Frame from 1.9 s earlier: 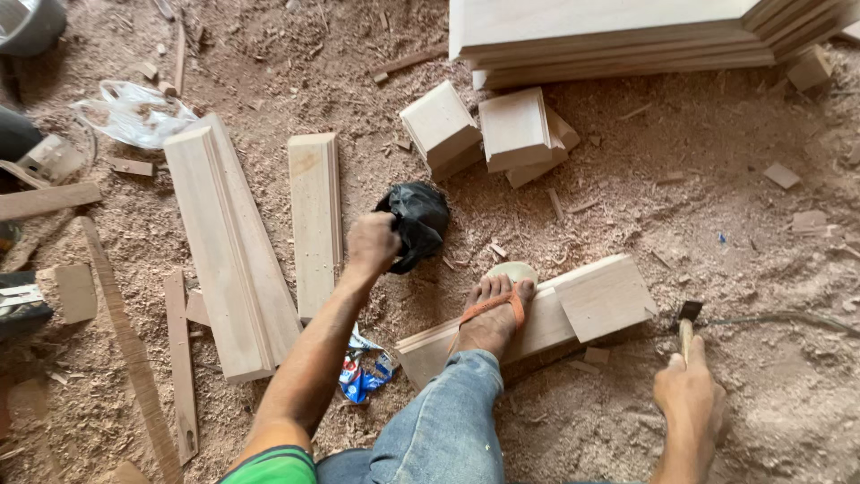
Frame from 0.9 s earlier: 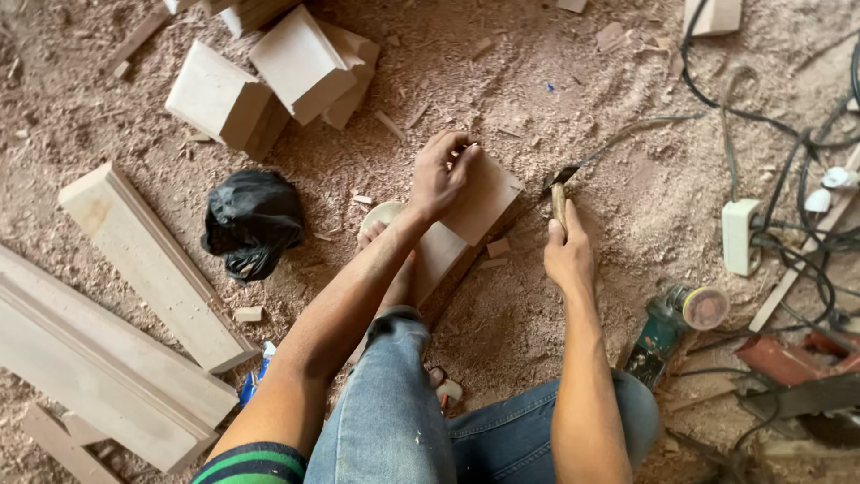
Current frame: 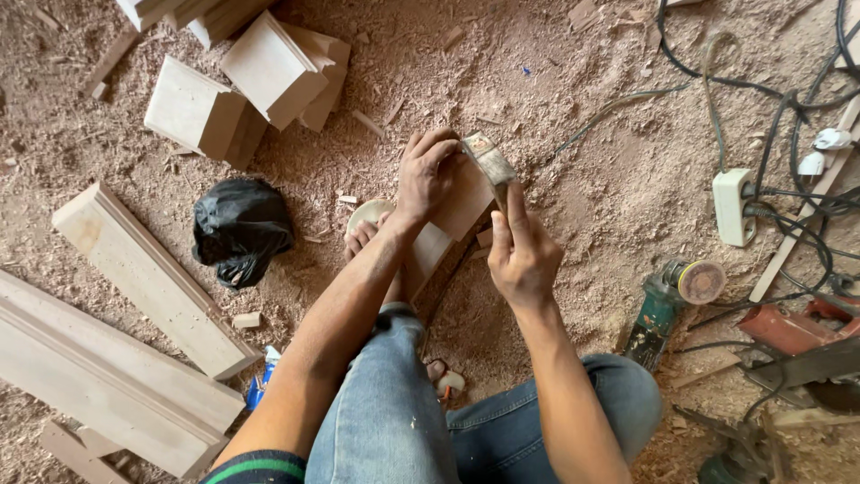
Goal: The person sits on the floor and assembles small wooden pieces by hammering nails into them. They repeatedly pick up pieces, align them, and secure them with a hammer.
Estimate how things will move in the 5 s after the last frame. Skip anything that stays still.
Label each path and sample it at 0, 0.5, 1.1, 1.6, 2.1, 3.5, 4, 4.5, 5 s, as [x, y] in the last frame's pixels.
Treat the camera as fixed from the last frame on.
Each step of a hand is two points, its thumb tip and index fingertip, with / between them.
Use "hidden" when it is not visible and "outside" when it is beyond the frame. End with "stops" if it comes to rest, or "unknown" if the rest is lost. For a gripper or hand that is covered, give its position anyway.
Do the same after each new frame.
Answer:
hammer with wooden handle: [499, 183] [483, 182] [507, 168] [529, 206] [555, 197] stops
small square moulded wood piece: [464, 199] [459, 209] [457, 194] [456, 182] [493, 172] [481, 169] [478, 166] [483, 163] [476, 171]
left hand: [458, 158]/[455, 149] [452, 162]/[455, 150] [446, 163]/[452, 142] [459, 138]/[467, 133] [483, 125]/[474, 128] [479, 143]/[472, 134] [474, 139]/[471, 132] [478, 140]/[472, 134] [520, 161]/[524, 134]
right hand: [495, 216]/[511, 186] [493, 214]/[504, 182] [512, 209]/[530, 178] [520, 233]/[525, 224] [499, 182]/[517, 169] [484, 194]/[516, 172] [487, 198]/[507, 180] [492, 198]/[515, 168] [493, 194]/[495, 179]

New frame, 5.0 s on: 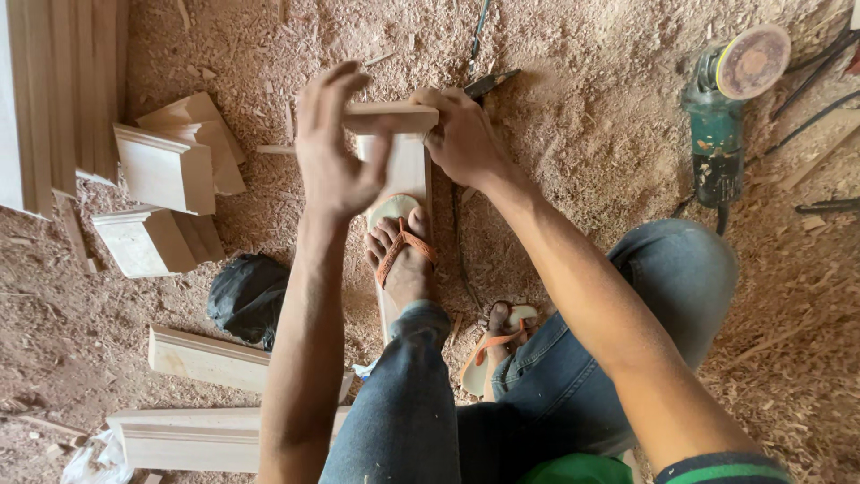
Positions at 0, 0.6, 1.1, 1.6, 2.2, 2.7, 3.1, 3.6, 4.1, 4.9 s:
hammer with wooden handle: [484, 87] [497, 101] outside [437, 35] [437, 36] [459, 60] [474, 72] [464, 68] [369, 36] outside
small square moulded wood piece: [391, 118] [415, 117] [400, 110] [398, 102] [399, 104] [398, 120] [385, 106] [379, 114] [376, 107] [375, 103]
left hand: [382, 114]/[364, 79] [400, 119]/[397, 104] [388, 116]/[390, 119] [393, 110]/[390, 119] [389, 123]/[388, 126] [381, 126]/[384, 114] [364, 101]/[343, 71] [333, 113]/[343, 109] stops
right hand: [423, 127]/[413, 111] [489, 129]/[510, 123] outside [488, 31]/[472, 33] [484, 16]/outside [476, 108]/[469, 71] [489, 121]/[488, 86] [486, 118]/[484, 101] [438, 63]/[416, 48] [421, 17]/[401, 13]

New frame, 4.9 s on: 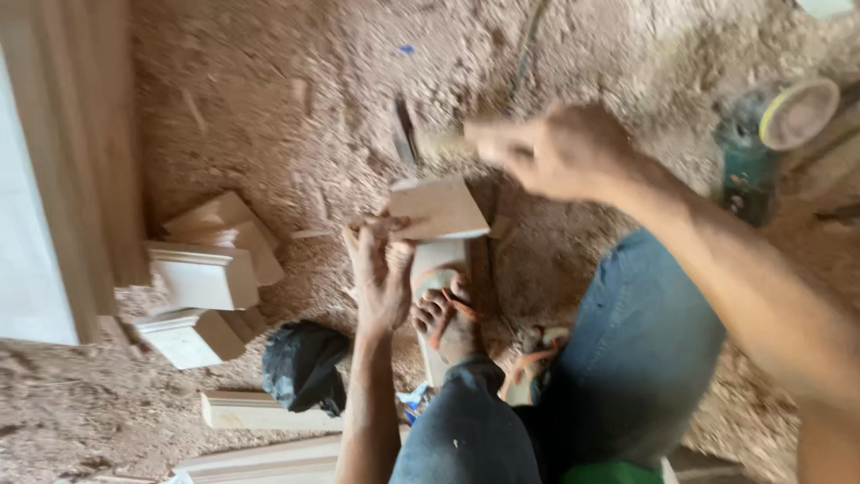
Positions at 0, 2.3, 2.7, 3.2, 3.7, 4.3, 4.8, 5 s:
hammer with wooden handle: [430, 141] [397, 165] [434, 164] [477, 163] [456, 144] [428, 175] [527, 155] [546, 137]
small square moulded wood piece: [435, 210] [431, 193] [431, 184] [427, 200] [423, 208] [426, 210] [433, 204] [433, 204]
left hand: [407, 241]/[400, 221] [401, 209]/[396, 195] [395, 211]/[394, 195] [397, 223]/[395, 203] [391, 234]/[393, 212] [395, 238]/[397, 208] [398, 258]/[386, 233] [448, 304]/[438, 285]
right hand: [485, 144]/[458, 130] [471, 172]/[442, 156] [495, 168]/[466, 152] [518, 164]/[488, 149] [506, 152]/[475, 132] [479, 177]/[460, 154] [576, 182]/[565, 155] [602, 146]/[604, 148]

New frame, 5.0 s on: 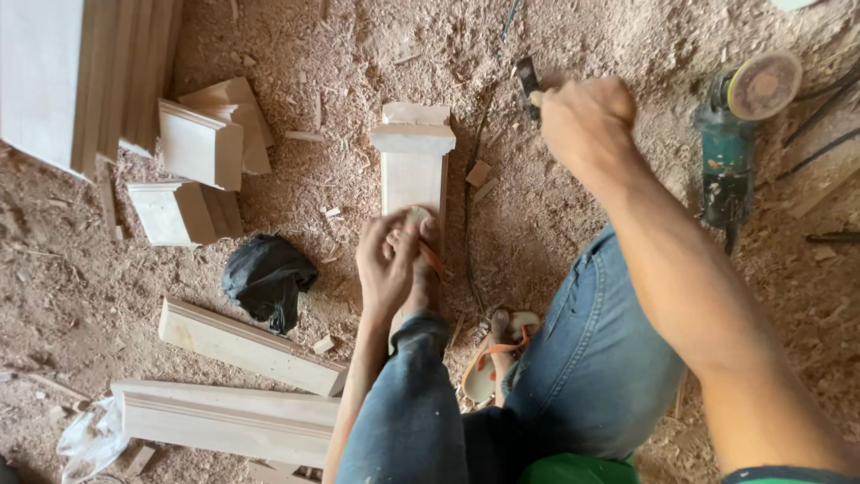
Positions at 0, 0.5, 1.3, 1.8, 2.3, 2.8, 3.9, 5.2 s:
hammer with wooden handle: [533, 95] [523, 64] [528, 73] [541, 65] [533, 62] [471, 175] [543, 92] [544, 89]
small square moulded wood piece: [413, 138] [413, 138] [448, 164] [456, 156] [373, 117] [386, 116] [388, 153] hidden
moulded wooden plank: [411, 198] [411, 198] [429, 236] [420, 273] [388, 266] [389, 271] [418, 265] [50, 125]
left hand: [411, 224]/[408, 211] [509, 329]/[503, 291] [437, 272]/[385, 233] [472, 221]/[430, 174] [399, 180]/[398, 185] [405, 174]/[403, 181] [443, 335]/[403, 297] [151, 211]/[28, 160]
right hand: [582, 108]/[586, 116] [557, 80]/[563, 100] [574, 88]/[558, 77] [580, 76]/[569, 69] [552, 92]/[547, 63] [458, 178]/[469, 167] [582, 98]/[594, 103] [601, 99]/[592, 95]

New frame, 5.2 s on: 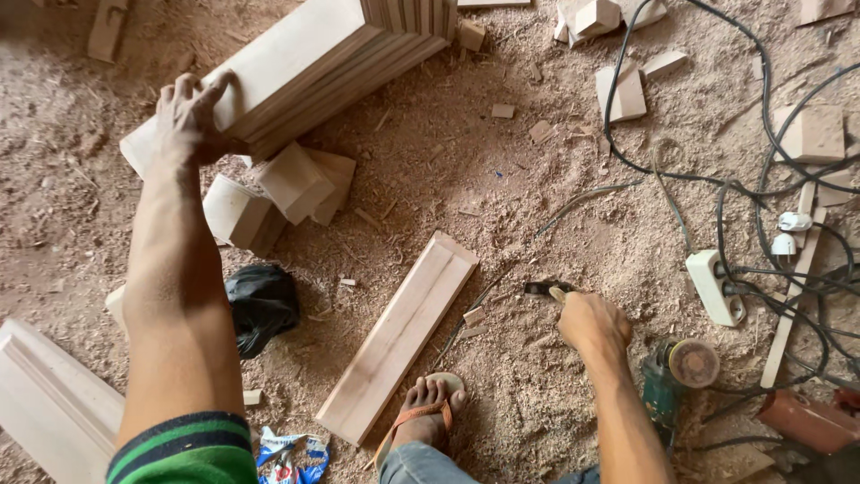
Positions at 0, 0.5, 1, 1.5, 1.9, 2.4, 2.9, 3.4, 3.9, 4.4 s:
hammer with wooden handle: [555, 292] [552, 272] [541, 268] [548, 265] [545, 262] [551, 268] [557, 270] [551, 267] stops
moulded wooden plank: [269, 74] [208, 134] stops
short wooden plank with a brown stain: [117, 302] [117, 302] [117, 302] [183, 339] [393, 297] [411, 302] stops
long pale moulded wooden plank: [47, 417] [47, 417] [47, 417] [47, 417] [47, 417] [47, 417] [112, 414] [380, 343] [391, 329] [415, 327]
long pale flat wooden plank: [74, 379] [74, 379] [74, 379] [74, 379] [74, 379] [74, 379] [74, 379] [74, 379] [74, 379] [110, 385]
left hand: [253, 158]/[229, 74] [304, 160]/[292, 112] [224, 353]/[151, 370] [249, 380]/[199, 360] [402, 354]/[378, 306] [207, 394]/[158, 421] [184, 425]/[126, 468] [356, 436]/[312, 385] [375, 415]/[324, 375] [208, 406]/[137, 448]
right hand: [587, 321]/[580, 317] [569, 294]/[572, 291] [554, 278]/[558, 271] [558, 277]/[562, 269] [557, 276]/[562, 272] [563, 281]/[568, 269] [570, 282]/[574, 273] [561, 280]/[565, 273] stops

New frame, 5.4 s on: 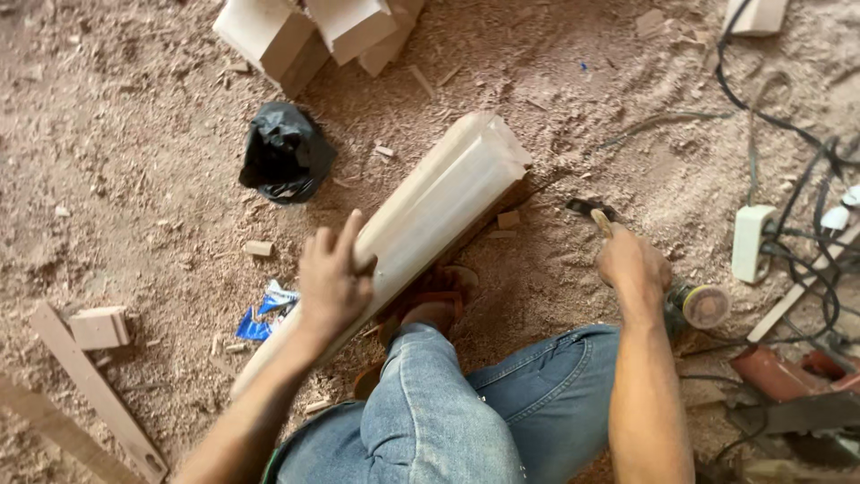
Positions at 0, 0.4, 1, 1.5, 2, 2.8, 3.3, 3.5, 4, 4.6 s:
hammer with wooden handle: [599, 219] [600, 224] [586, 229] [575, 227] [596, 233] [597, 222] [599, 218] [592, 216] [588, 220] [590, 225]
long pale flat wooden plank: [370, 255] [401, 237] [412, 229] stops
small square moulded wood piece: [349, 23] [349, 23] [349, 23] [349, 23] [349, 23] [402, 125] [483, 180] [476, 177] stops
left hand: [366, 269]/[355, 223] [404, 292]/[406, 231] [475, 318]/[466, 270] [480, 461]/[463, 454] [431, 244]/[430, 228] [394, 108]/[399, 103] [454, 173]/[436, 160] [316, 143]/[317, 153] [276, 139]/[273, 139] [376, 133]/[379, 132]
right hand: [611, 242]/[613, 228] [614, 251]/[610, 238] [598, 261]/[601, 258] [588, 238]/[590, 254] [603, 257]/[604, 263] [609, 251]/[607, 236] [596, 241]/[604, 237] [590, 237]/[603, 226] [582, 240]/[600, 230] [586, 253]/[598, 247]

